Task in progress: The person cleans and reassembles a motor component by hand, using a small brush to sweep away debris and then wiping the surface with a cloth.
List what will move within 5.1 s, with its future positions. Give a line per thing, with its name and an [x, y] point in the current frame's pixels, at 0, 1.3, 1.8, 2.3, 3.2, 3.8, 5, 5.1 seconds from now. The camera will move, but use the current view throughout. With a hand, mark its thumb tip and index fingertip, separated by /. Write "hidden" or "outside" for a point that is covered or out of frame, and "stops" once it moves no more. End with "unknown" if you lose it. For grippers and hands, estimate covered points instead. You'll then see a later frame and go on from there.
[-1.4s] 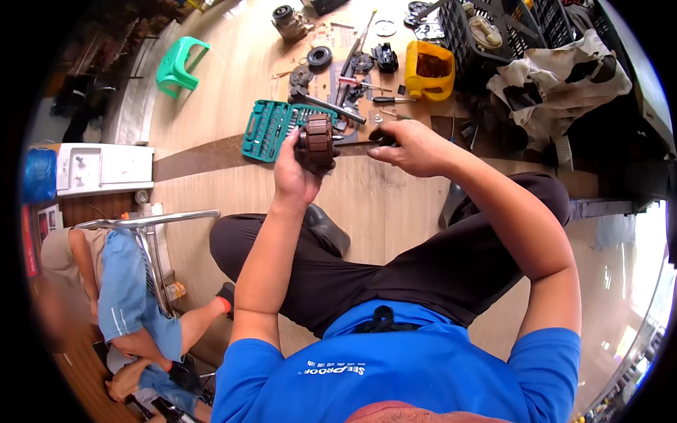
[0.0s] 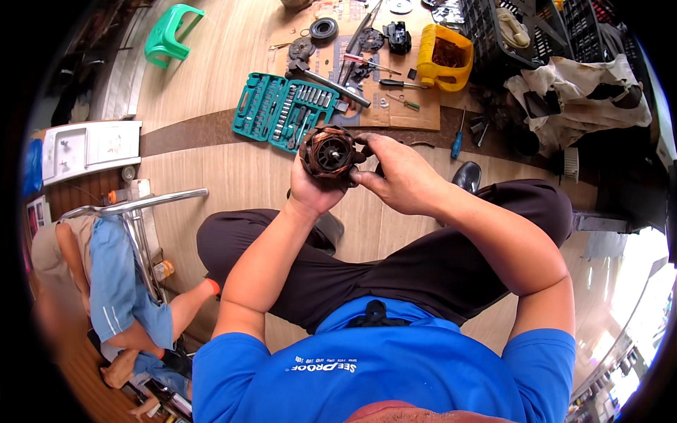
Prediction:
copper-wound motor armature: [329, 153] [320, 146] [320, 145] [319, 148] [354, 164] [363, 155] stops
left hand: [305, 137]/[341, 129] [296, 136]/[332, 130] [294, 137]/[335, 130] [291, 137]/[335, 130] [333, 144]/[364, 140] [350, 149]/[353, 138] [306, 135]/[346, 135] [306, 135]/[346, 135]
right hand: [359, 176]/[364, 141] [357, 182]/[359, 149] [359, 183]/[363, 150] [359, 181]/[362, 146] [363, 188]/[352, 127] [364, 174]/[377, 135] [401, 117]/[378, 129] [402, 117]/[378, 129]

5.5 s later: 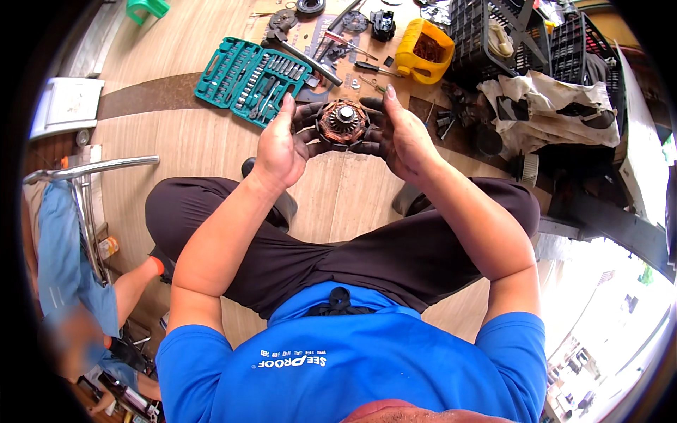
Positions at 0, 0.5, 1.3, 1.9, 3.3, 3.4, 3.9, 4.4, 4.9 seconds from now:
left hand: [286, 96]/[325, 104] [289, 100]/[328, 106] [319, 119]/[328, 109] [321, 121]/[327, 106] [291, 103]/[320, 97] [291, 102]/[319, 98] [288, 101]/[320, 100] stops
right hand: [390, 89]/[358, 102] [385, 91]/[354, 107] [370, 100]/[354, 111] [383, 92]/[356, 101] [395, 88]/[364, 95] stops

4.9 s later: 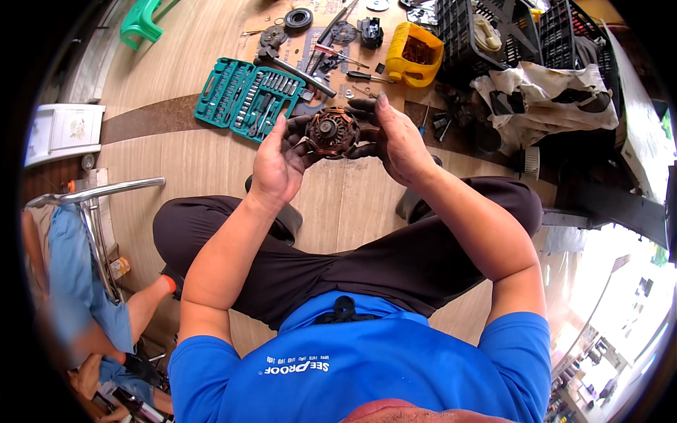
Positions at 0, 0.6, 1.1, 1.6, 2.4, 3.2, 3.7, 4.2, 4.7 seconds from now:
copper-wound motor armature: [332, 133] [323, 135] [326, 134] [323, 134] [297, 136] [293, 136] [290, 135] [294, 137] [297, 140]
left hand: [277, 117]/[311, 117] [295, 122]/[307, 115] [300, 127]/[307, 114] [295, 125]/[307, 113] [270, 117]/[307, 109] [265, 119]/[303, 109] [266, 117]/[302, 109] [271, 120]/[309, 113] [273, 122]/[312, 115]
right hand: [382, 97]/[348, 105] [385, 96]/[347, 104] [386, 98]/[346, 104] [388, 98]/[350, 102] [385, 96]/[345, 99] [375, 100]/[342, 107] [373, 102]/[340, 109] [372, 105]/[337, 111] [363, 109]/[340, 119]

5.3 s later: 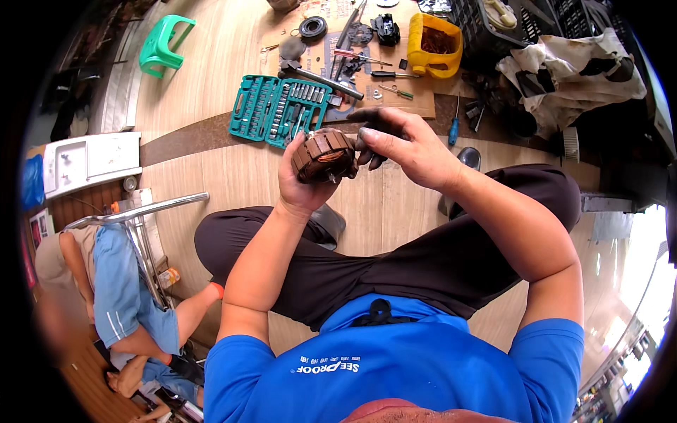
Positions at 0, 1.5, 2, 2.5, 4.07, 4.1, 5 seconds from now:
copper-wound motor armature: [323, 157] [315, 142] [321, 145] [340, 151] [348, 135] stops
left hand: [293, 132]/[336, 127] [294, 131]/[329, 118] [297, 130]/[333, 119] [318, 133]/[340, 126] [308, 130]/[324, 111] [309, 130]/[325, 112] [319, 132]/[335, 121]
right hand: [364, 133]/[352, 125] [361, 135]/[354, 130] [367, 139]/[355, 121] [371, 145]/[363, 136] [368, 139]/[363, 134] [369, 135]/[364, 132] [382, 118]/[361, 138]

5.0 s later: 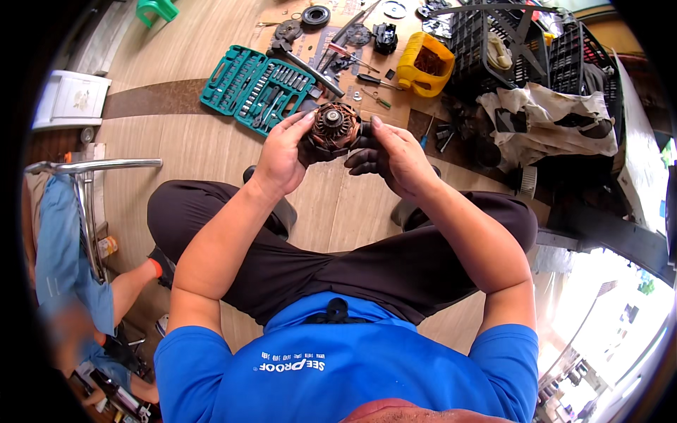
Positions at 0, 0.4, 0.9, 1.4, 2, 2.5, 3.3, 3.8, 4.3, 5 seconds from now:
left hand: [308, 116]/[327, 109] [308, 114]/[329, 110] [309, 118]/[326, 111] [308, 118]/[325, 112] [301, 113]/[331, 112] [299, 111]/[325, 111] [298, 110]/[324, 111] [297, 110]/[323, 110] [296, 109]/[325, 109] [301, 112]/[323, 109]

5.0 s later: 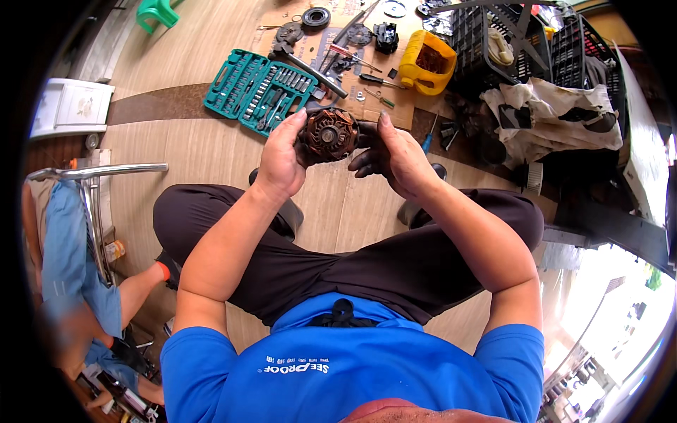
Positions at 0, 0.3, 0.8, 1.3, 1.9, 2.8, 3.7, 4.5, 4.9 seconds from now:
copper-wound motor armature: [331, 134] [331, 134] [328, 134] [322, 135] [318, 129] [312, 138] [306, 139] [301, 140] [290, 139]
left hand: [303, 113]/[324, 110] [309, 117]/[321, 109] [305, 117]/[319, 109] [297, 113]/[321, 110] [287, 111]/[320, 111] [287, 112]/[328, 113] [283, 115]/[319, 114] [274, 108]/[323, 114] [276, 113]/[317, 121]
right hand: [384, 113]/[350, 129] [385, 113]/[349, 129] [385, 112]/[349, 129] [381, 117]/[344, 131] [364, 140]/[337, 142] [341, 188]/[332, 141] [342, 183]/[334, 134] [341, 194]/[329, 144] [339, 196]/[325, 150]

